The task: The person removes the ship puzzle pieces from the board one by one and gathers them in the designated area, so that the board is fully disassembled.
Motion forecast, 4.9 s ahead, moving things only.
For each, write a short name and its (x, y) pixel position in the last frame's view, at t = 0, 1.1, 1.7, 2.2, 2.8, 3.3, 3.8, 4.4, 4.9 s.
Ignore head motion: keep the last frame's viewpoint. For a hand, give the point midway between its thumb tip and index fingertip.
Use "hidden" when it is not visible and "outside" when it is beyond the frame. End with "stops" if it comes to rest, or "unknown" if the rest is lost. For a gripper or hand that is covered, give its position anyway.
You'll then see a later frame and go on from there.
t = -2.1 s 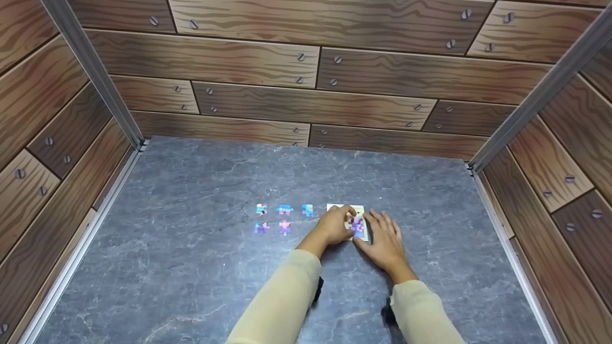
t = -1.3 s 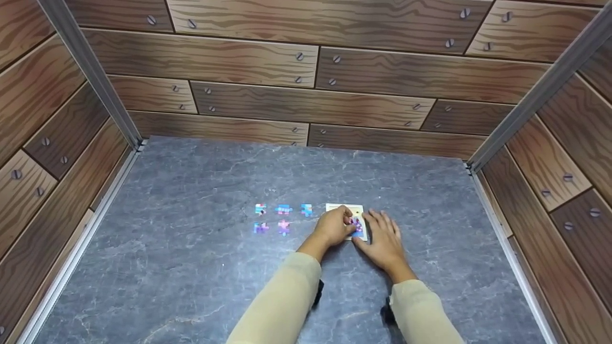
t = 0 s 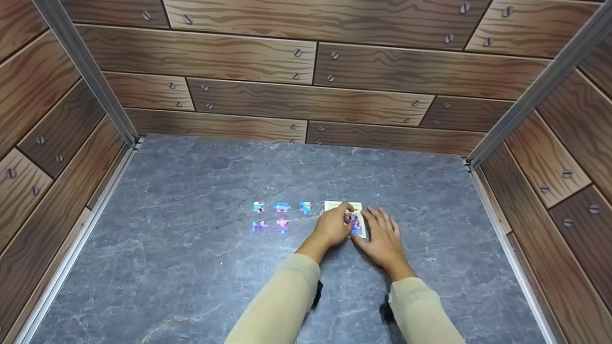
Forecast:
purple and pink puzzle piece: (354, 219) (352, 219) (326, 220) (305, 226) (304, 226) (305, 226) hidden hidden hidden
left hand: (359, 221) (357, 222) (334, 223) (315, 229) (311, 230) (311, 230) (331, 224) (344, 231) (345, 231)

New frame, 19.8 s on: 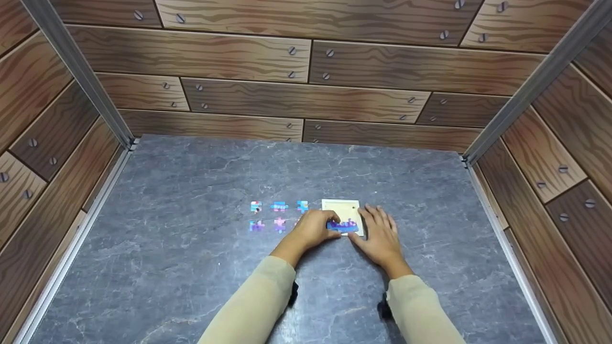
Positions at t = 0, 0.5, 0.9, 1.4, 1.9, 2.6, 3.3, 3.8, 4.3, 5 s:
light blue corner puzzle piece: (332, 226) (330, 227) (328, 227) (328, 230) (314, 235) (257, 248) (254, 253) stops
left hand: (348, 231) (344, 231) (337, 230) (336, 231) (323, 236) (269, 250) (266, 256) (307, 230) (347, 228) (346, 228)

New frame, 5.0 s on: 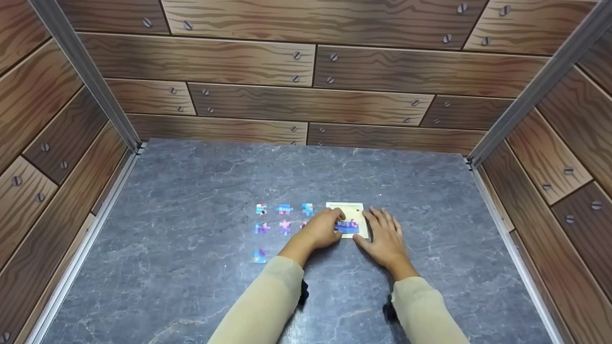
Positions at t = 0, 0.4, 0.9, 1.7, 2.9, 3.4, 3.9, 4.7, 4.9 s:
blue edge puzzle piece: (343, 228) (345, 228) (344, 227) (340, 229) (340, 242) (299, 247) (285, 256) hidden hidden
left hand: (350, 230) (358, 230) (355, 228) (352, 234) (350, 242) (313, 249) (298, 258) (306, 247) (324, 234)

